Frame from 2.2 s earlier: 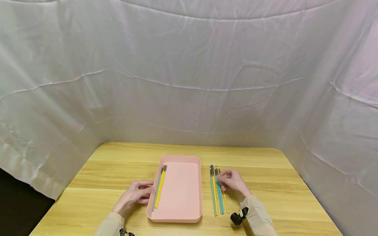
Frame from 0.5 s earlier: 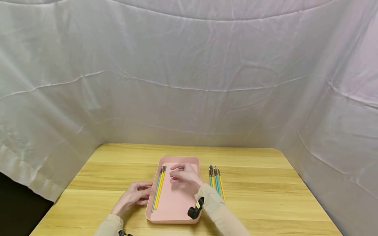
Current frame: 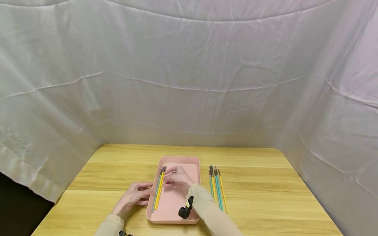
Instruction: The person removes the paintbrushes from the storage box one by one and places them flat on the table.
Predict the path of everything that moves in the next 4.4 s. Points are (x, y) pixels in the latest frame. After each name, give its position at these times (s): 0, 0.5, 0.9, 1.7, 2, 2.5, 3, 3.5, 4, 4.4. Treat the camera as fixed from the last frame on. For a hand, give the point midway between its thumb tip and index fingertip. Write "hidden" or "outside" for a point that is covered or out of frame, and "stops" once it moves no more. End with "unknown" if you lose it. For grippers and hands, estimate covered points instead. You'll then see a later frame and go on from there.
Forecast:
long yellow paintbrush: (161, 188) (161, 188) (161, 188) (161, 189) (162, 189) (162, 189) (163, 189) (164, 189) (167, 188) (170, 186)

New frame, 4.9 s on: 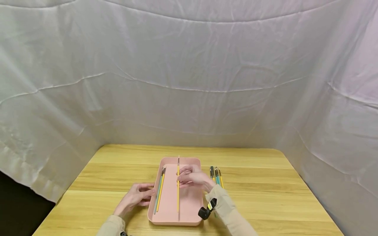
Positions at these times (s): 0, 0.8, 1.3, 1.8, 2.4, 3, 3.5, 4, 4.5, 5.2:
long yellow paintbrush: (178, 183) (211, 179) (228, 182) (228, 187) (227, 188) (226, 189) (226, 190) (226, 190) (226, 191) (229, 192)
right hand: (179, 177) (212, 176) (228, 178) (228, 180) (226, 183) (226, 185) (226, 185) (226, 186) (225, 185) (219, 179)

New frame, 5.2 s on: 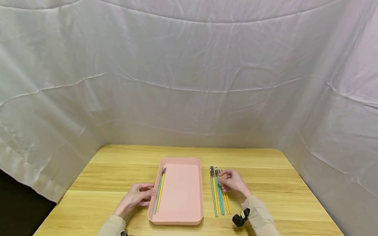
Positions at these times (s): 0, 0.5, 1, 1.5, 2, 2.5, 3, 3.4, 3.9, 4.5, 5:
right hand: (219, 179) (212, 176) (200, 175) (188, 175) (181, 175) (174, 174) (167, 179) (166, 182) (166, 185) stops

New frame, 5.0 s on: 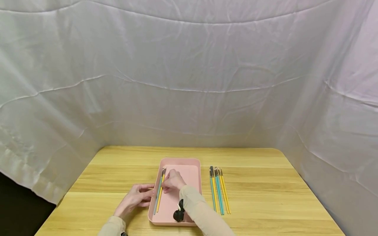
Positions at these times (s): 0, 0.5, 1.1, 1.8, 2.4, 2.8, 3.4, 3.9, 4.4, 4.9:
yellow paintbrush with pale bristles: (161, 190) (162, 190) (163, 190) (164, 190) (166, 188) (167, 187) (172, 183) (186, 184) (207, 189) (228, 192)
right hand: (165, 185) (164, 186) (163, 185) (163, 185) (166, 185) (167, 183) (172, 178) (185, 177) (206, 183) (227, 187)

